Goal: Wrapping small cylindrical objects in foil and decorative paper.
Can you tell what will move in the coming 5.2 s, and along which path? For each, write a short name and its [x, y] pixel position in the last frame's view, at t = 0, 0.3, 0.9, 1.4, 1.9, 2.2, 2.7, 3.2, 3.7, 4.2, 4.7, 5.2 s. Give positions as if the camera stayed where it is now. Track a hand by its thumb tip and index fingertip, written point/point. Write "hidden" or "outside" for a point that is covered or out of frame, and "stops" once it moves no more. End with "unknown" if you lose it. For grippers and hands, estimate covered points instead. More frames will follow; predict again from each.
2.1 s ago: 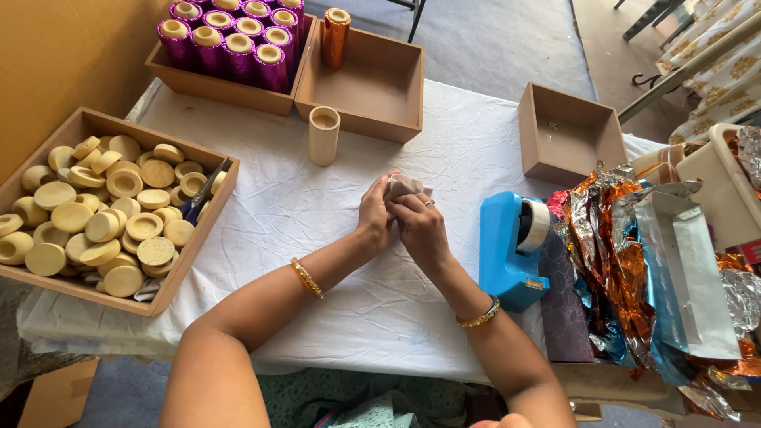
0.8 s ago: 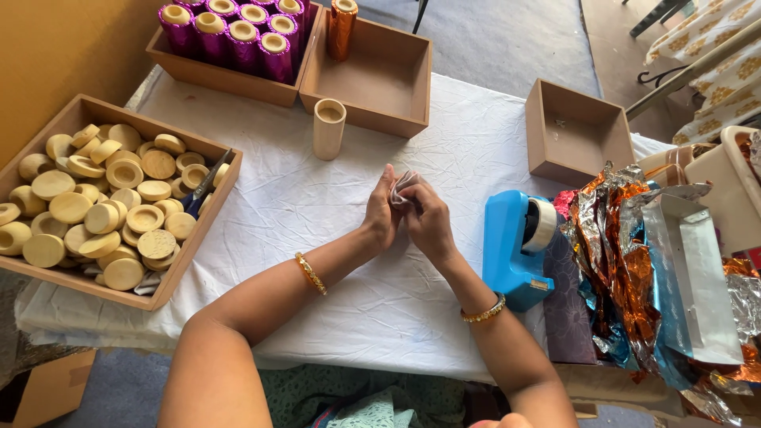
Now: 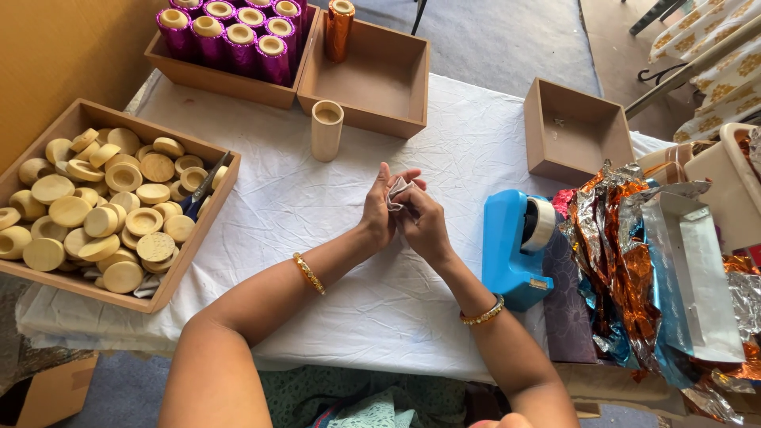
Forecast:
small pale cloth: [398, 193] [412, 187] [404, 192] [398, 195] [407, 195] [401, 192] [398, 200] [411, 186] [407, 194] [400, 205] [405, 203] [416, 194]
left hand: [378, 164]/[418, 173] [387, 170]/[421, 186] [389, 169]/[430, 180] [378, 166]/[419, 176] [384, 167]/[422, 174] [384, 166]/[430, 179] [375, 165]/[415, 172] [386, 166]/[422, 172] [389, 174]/[418, 182] [383, 171]/[421, 178] [393, 169]/[420, 168] [402, 173]/[427, 172]
right hand: [397, 210]/[397, 202] [408, 200]/[410, 193] [404, 204]/[403, 196] [397, 215]/[395, 205] [407, 205]/[408, 198] [406, 205]/[401, 198] [400, 213]/[397, 204] [407, 203]/[411, 177] [409, 206]/[408, 198] [398, 223]/[397, 210] [410, 213]/[406, 200] [421, 204]/[418, 185]

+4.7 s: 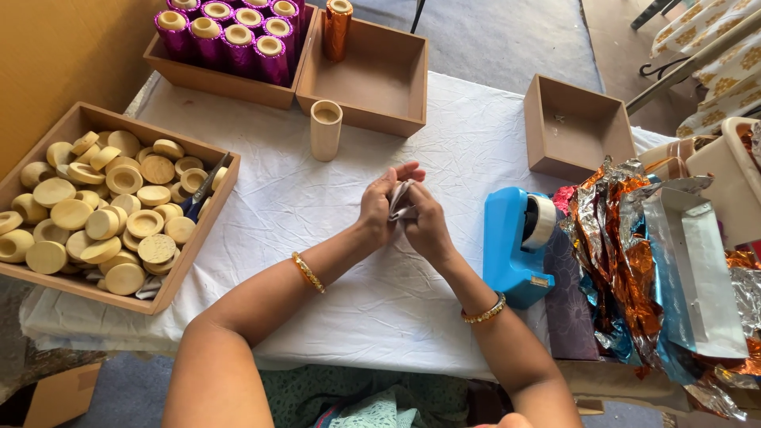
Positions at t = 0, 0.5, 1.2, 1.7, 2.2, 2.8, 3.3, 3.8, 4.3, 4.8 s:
small pale cloth: [401, 201] [412, 191] [409, 193] [406, 198] [399, 205] [397, 210] [406, 199] [431, 190] [434, 182] [398, 186]
left hand: [388, 167]/[415, 166] [398, 171]/[422, 170] [397, 176]/[421, 180] [397, 175]/[425, 179] [383, 163]/[424, 171] [381, 165]/[421, 170] [384, 162]/[420, 164] [387, 187]/[410, 163] [392, 201]/[399, 188] [394, 193]/[402, 154]
right hand: [406, 211]/[401, 198] [417, 201]/[413, 182] [411, 203]/[412, 195] [411, 207]/[407, 197] [402, 220]/[396, 204] [401, 224]/[392, 207] [407, 210]/[406, 198] [428, 188]/[432, 183] [430, 186]/[431, 178] [396, 189]/[390, 182]

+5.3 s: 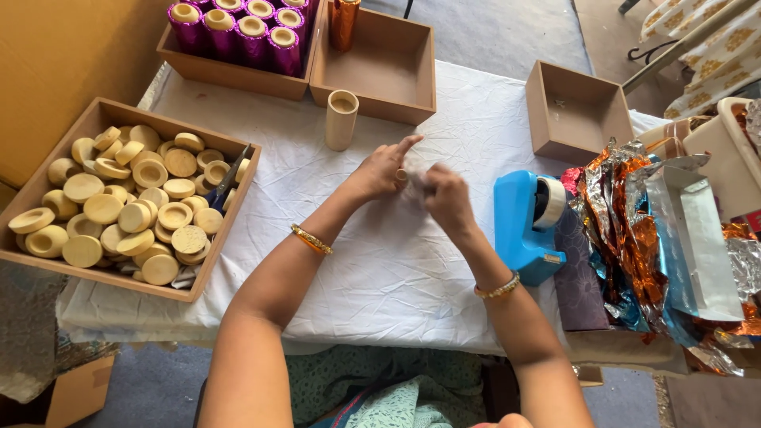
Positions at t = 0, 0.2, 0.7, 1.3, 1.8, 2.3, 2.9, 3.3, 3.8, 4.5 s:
small pale cloth: [416, 187] [415, 187] [413, 189] [452, 193] [473, 199] [473, 199] [473, 199] [473, 199] [453, 175] [475, 187]
small round wooden cap: [401, 176] hidden hidden hidden [420, 187] [422, 185] [439, 175] [452, 167] [472, 156] [472, 156]
silver and orange foil sheet: hidden hidden hidden hidden [759, 274] [675, 245] [495, 215] [398, 205] [369, 219] [376, 210]
left hand: [398, 176]/[420, 134] [399, 179]/[419, 124] [400, 177]/[422, 155] [418, 195]/[429, 188] [424, 189]/[432, 180] [427, 190]/[434, 180] [415, 147]/[449, 133] [371, 165]/[375, 128] [358, 181]/[363, 164] [358, 248]/[396, 204]
right hand: [418, 182]/[419, 184] [403, 179]/[397, 175] [429, 203]/[410, 197] [443, 220]/[448, 199] [645, 233]/[661, 214] [707, 228]/[707, 233] [565, 171]/[567, 161] [423, 152]/[420, 150] [447, 176]/[441, 160] [402, 199]/[404, 193]

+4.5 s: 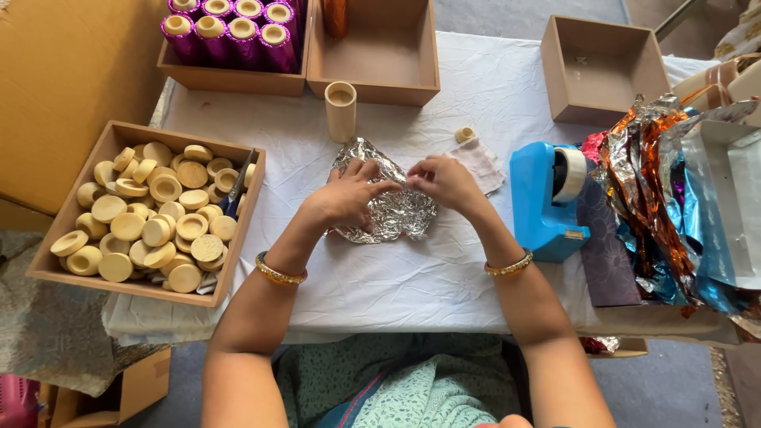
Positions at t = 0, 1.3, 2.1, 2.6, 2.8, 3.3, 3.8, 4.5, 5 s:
silver and orange foil sheet: [380, 199] [385, 194] [390, 184] [393, 180] [392, 178] [390, 180] [386, 185] [393, 186] [386, 188]
left hand: [368, 238]/[403, 189] [373, 252]/[380, 164] [387, 175]/[395, 140] [406, 184]/[404, 149] [403, 183]/[400, 149] [404, 189]/[403, 151] [402, 196]/[397, 155] [379, 208]/[378, 159] [366, 235]/[375, 158]
right hand: [409, 183]/[411, 177] [403, 174]/[421, 134] [388, 190]/[380, 149] [445, 210]/[462, 169] [386, 261]/[381, 213] [394, 220]/[387, 177] [387, 186]/[389, 141] [383, 189]/[390, 144] [394, 184]/[403, 145]

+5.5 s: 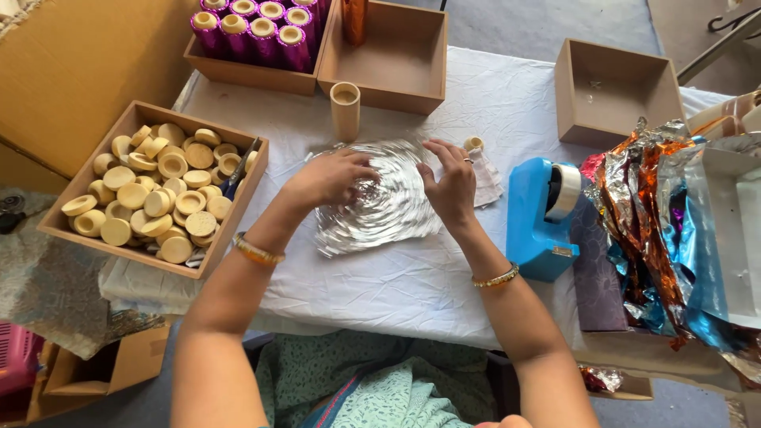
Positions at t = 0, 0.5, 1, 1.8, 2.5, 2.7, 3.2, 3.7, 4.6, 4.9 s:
silver and orange foil sheet: [375, 197] [354, 211] [350, 208] [360, 208] [360, 208] [360, 208] [365, 194] [369, 151] stops
hollow wooden cylinder: [345, 112] [345, 112] [345, 112] [350, 109] [388, 155] [397, 164] [429, 144] [404, 180] stops
left hand: [354, 197]/[376, 178] [343, 237]/[375, 195] [378, 228]/[374, 172] [362, 123]/[340, 74] [391, 167]/[383, 145] [389, 184]/[389, 143] [375, 244]/[396, 190] [382, 211]/[400, 139] [394, 191]/[401, 170] [397, 193]/[403, 170]
right hand: [419, 167]/[424, 144] [425, 160]/[426, 147] [427, 159]/[424, 154] [427, 158]/[426, 155] [404, 183]/[396, 169] [407, 182]/[402, 148] [419, 161]/[433, 123] [407, 202]/[398, 164] [421, 219]/[413, 182] [427, 199]/[416, 170]

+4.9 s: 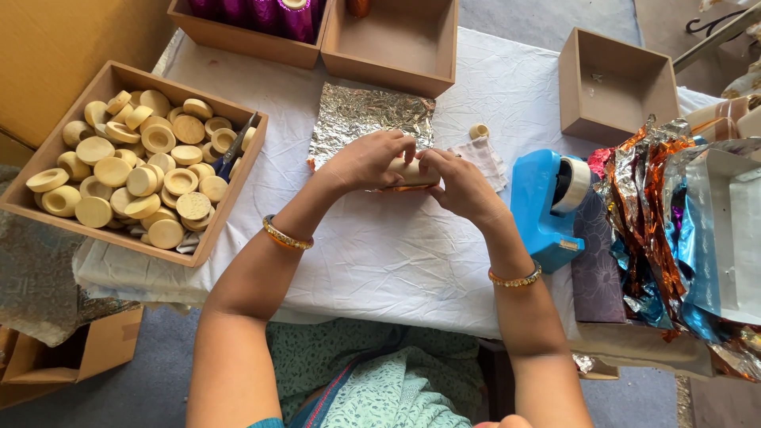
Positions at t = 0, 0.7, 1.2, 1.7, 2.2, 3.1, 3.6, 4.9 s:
silver and orange foil sheet: [371, 133] [374, 132] [377, 131] [380, 129] [380, 131] [384, 130] [385, 135] [382, 148]
left hand: [398, 184]/[406, 161] [395, 182]/[400, 156] [400, 171]/[404, 152] [404, 160]/[405, 150] [409, 153]/[412, 154] [406, 172]/[419, 143] [403, 162]/[413, 140] [410, 165]/[407, 144]
right hand: [428, 191]/[419, 161] [431, 184]/[433, 162] [427, 178]/[426, 168] [418, 189]/[422, 167] [425, 184]/[423, 161] [426, 181]/[428, 147] [426, 180]/[434, 152] [424, 178]/[430, 154]

